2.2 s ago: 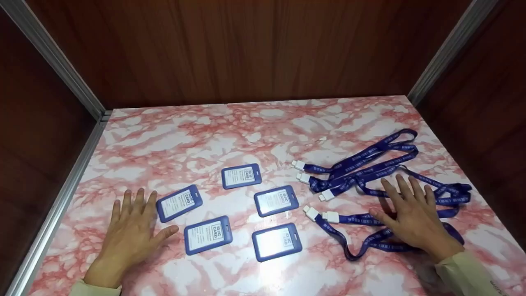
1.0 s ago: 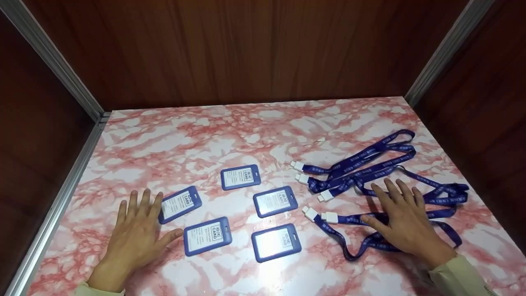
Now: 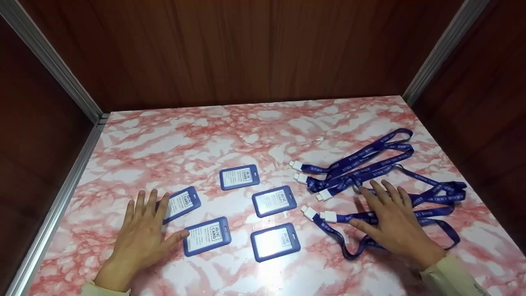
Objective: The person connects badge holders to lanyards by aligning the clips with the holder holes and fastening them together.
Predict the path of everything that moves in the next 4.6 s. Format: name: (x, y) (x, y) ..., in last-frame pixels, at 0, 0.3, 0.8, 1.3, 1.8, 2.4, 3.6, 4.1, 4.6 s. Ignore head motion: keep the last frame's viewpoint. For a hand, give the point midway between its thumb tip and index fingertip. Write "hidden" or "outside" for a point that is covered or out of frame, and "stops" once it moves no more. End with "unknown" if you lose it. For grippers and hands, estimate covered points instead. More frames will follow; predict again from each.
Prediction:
blue lanyard with white clip: (367, 241) (367, 241) (367, 241) (367, 241) (367, 241) (367, 241) (367, 241) (391, 236) (390, 236)
right hand: (359, 200) (354, 201) (348, 202) (339, 204) (333, 205) (327, 208) (314, 214) stops

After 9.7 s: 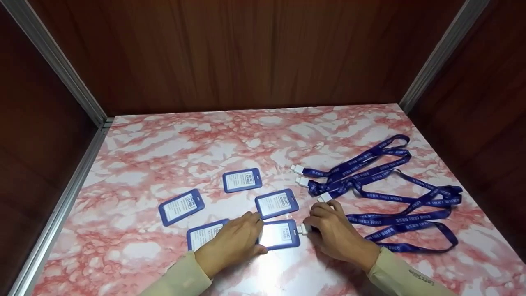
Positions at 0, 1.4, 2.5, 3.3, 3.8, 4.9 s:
left hand: (268, 238) (268, 238) (268, 239) (270, 234) (270, 235) (258, 228)

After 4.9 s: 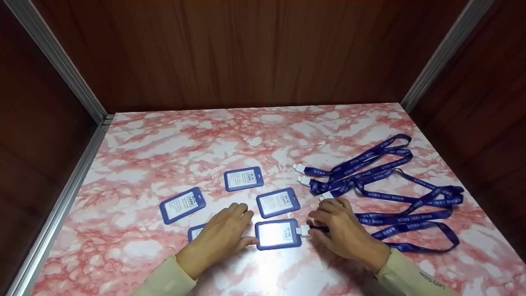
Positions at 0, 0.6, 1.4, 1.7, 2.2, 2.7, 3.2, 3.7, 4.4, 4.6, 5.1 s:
left hand: (260, 227) (250, 228) (244, 228) (241, 227) (238, 227) (237, 227) (238, 226) (241, 225) (251, 222) (253, 221) (258, 219)
right hand: (313, 222) (316, 220) (324, 218) (327, 216) (330, 212) stops

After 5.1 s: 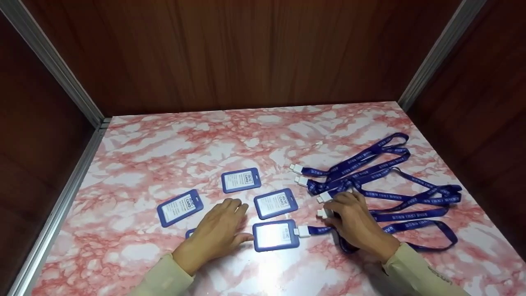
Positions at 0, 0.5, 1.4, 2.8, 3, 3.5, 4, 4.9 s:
left hand: (256, 220) (259, 216) (265, 208) (271, 203) stops

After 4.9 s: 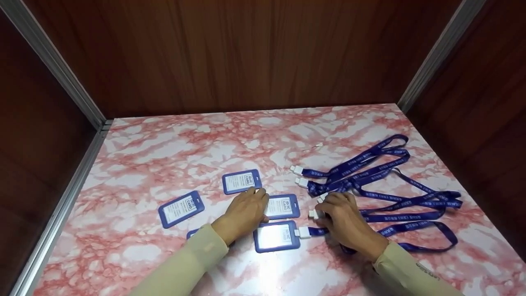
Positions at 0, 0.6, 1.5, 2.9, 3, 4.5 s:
blue lanyard with white clip: (394, 218) (392, 218) (388, 216) (384, 215) stops
right hand: (320, 213) (318, 213) (314, 210) (312, 212) (312, 212) (314, 195)

